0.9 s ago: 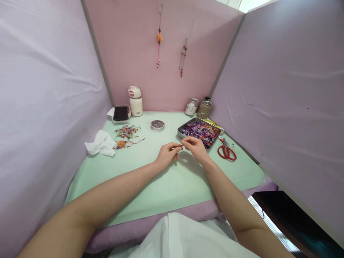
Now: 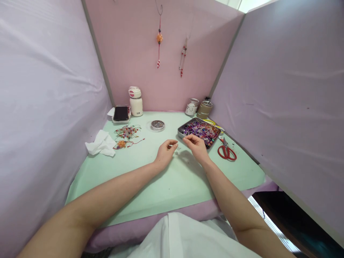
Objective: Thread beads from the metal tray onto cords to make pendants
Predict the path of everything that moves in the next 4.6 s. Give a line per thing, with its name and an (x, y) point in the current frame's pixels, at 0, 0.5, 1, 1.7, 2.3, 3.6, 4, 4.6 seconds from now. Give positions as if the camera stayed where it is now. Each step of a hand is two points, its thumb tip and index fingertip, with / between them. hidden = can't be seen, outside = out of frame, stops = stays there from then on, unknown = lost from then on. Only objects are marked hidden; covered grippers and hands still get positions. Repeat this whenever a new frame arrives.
right hand: (184, 139)/(184, 141) (179, 146)/(179, 147) (181, 144)/(179, 144) (183, 144)/(180, 145) (183, 144)/(180, 146) (183, 145)/(181, 146) (182, 146)/(180, 147) (181, 147)/(179, 148)

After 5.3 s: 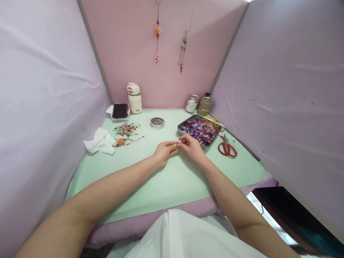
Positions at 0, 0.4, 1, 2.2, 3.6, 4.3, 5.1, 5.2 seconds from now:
left hand: (178, 145)/(179, 143) (177, 143)/(178, 143) (177, 143)/(179, 143) (184, 150)/(185, 153) (177, 144)/(177, 140) stops
right hand: (179, 144)/(179, 141) (178, 144)/(179, 141) (178, 144)/(178, 143) (179, 142)/(179, 144) (185, 136)/(186, 137) (188, 133)/(185, 139) (184, 138)/(182, 138) (184, 139)/(181, 139)

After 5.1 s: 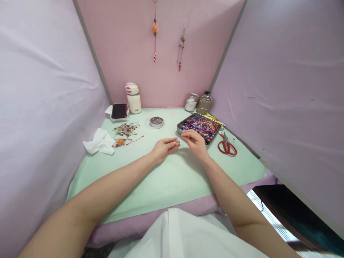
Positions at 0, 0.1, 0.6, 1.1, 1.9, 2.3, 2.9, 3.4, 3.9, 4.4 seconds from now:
right hand: (183, 137)/(181, 137) (183, 138)/(181, 138) (183, 140)/(180, 141) (184, 143)/(182, 144) (187, 144)/(185, 145) stops

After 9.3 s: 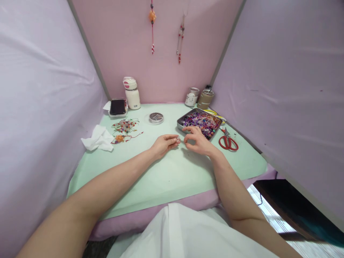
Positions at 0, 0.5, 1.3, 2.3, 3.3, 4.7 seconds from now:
right hand: (187, 143)/(185, 145) (187, 143)/(185, 144) (187, 141)/(185, 142) (185, 139)/(183, 142) (182, 140)/(181, 141) (180, 141)/(180, 140)

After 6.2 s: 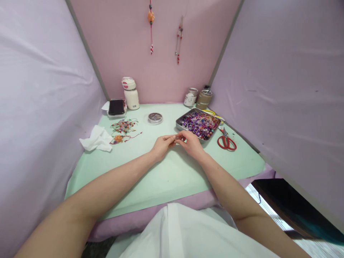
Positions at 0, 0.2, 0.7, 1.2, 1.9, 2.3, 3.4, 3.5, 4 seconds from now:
small clear bead piece on thin cord: (176, 138) (176, 137) (175, 137) (174, 135) (175, 136) (176, 135) (174, 135) (174, 134) (176, 128)
left hand: (178, 136)/(180, 137) (177, 135)/(179, 137) (175, 135)/(178, 136) (172, 133)/(174, 134) (173, 133)/(174, 134) (175, 135)/(175, 134) (171, 132)/(173, 133) (171, 131)/(173, 132) (162, 122)/(161, 125)
right hand: (176, 140)/(176, 139) (175, 141)/(175, 138) (176, 140)/(176, 139) (182, 139)/(181, 136) (177, 140)/(178, 140) (176, 139)/(177, 139) (179, 139)/(178, 139) (180, 138)/(179, 140) (187, 129)/(189, 134)

